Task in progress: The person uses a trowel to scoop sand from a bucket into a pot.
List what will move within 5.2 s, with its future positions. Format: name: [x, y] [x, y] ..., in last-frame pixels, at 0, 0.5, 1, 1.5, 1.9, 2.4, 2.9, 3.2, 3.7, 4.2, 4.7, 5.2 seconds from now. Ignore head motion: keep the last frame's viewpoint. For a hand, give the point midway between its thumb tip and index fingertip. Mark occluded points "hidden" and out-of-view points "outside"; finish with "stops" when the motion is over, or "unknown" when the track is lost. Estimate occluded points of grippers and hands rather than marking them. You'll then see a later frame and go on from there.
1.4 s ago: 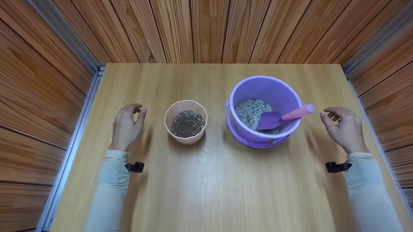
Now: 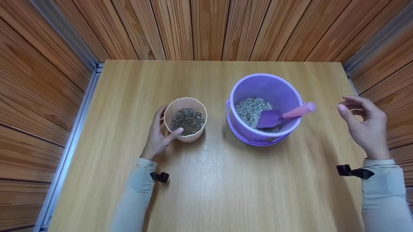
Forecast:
right hand: [344, 103] [349, 97] [347, 96] [334, 100] [320, 104] [309, 105] [305, 102] [303, 104] [294, 109] [292, 112] [292, 115] [292, 116]

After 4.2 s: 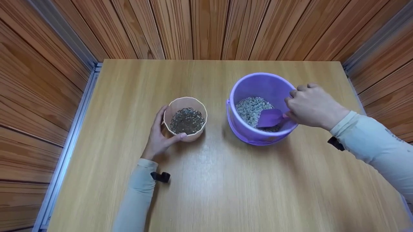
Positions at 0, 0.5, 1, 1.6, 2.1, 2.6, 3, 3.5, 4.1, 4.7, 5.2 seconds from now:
purple trowel with pink handle: [282, 116] [282, 116] [281, 116] [283, 112] [289, 109] [292, 108] [291, 102] [290, 97] stops
right hand: [292, 111] [292, 114] [292, 115] [297, 112] [304, 112] [305, 110] [306, 108] [302, 104] [301, 102] [300, 107] [303, 103]

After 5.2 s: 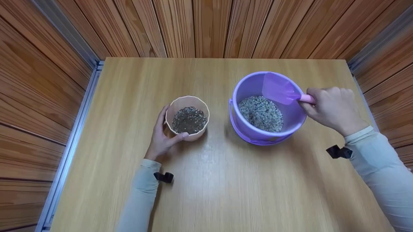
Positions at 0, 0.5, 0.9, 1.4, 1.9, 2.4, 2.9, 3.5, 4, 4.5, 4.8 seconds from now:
purple trowel with pink handle: [294, 96] [295, 96] [293, 93] [291, 93] [287, 96] [288, 96] [288, 97] [285, 100] [283, 105] [281, 109] [277, 114]
right hand: [307, 103] [305, 103] [306, 104] [302, 105] [298, 106] [299, 105] [300, 100] [299, 102] [303, 106] [300, 110] [292, 113]

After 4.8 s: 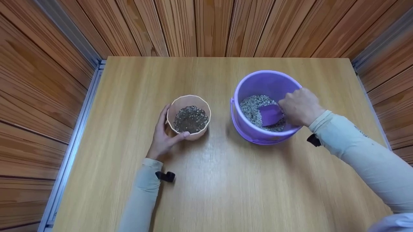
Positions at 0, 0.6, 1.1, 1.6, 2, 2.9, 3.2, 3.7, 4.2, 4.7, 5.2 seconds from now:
purple trowel with pink handle: [279, 113] [271, 119] [267, 116] [267, 115] [268, 111] [281, 99] [285, 95] [285, 93] [274, 96] [250, 98] [230, 101]
right hand: [294, 112] [282, 118] [276, 118] [276, 117] [278, 115] [291, 104] [295, 102] [295, 100] [286, 103] [265, 105] [246, 106]

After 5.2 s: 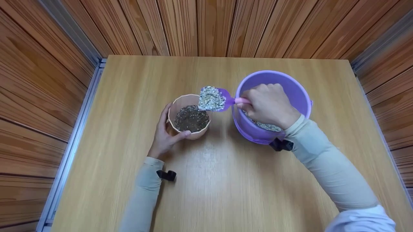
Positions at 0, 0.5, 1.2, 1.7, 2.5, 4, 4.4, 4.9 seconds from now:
purple trowel with pink handle: [232, 101] [221, 104] [216, 105] [212, 103] [214, 99] [276, 97] [290, 99] [296, 101]
right hand: [247, 105] [235, 106] [227, 108] [225, 103] [227, 99] [286, 104] [300, 104] [309, 107]

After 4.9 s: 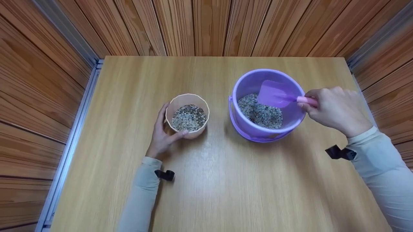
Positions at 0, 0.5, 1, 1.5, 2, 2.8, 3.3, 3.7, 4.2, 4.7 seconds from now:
purple trowel with pink handle: [292, 99] [282, 103] [274, 107] [269, 110] [267, 111] [265, 110] [270, 103] [275, 100] [278, 99] [273, 96]
right hand: [305, 105] [294, 107] [286, 109] [280, 113] [278, 115] [277, 113] [279, 107] [285, 104] [287, 104] [284, 101]

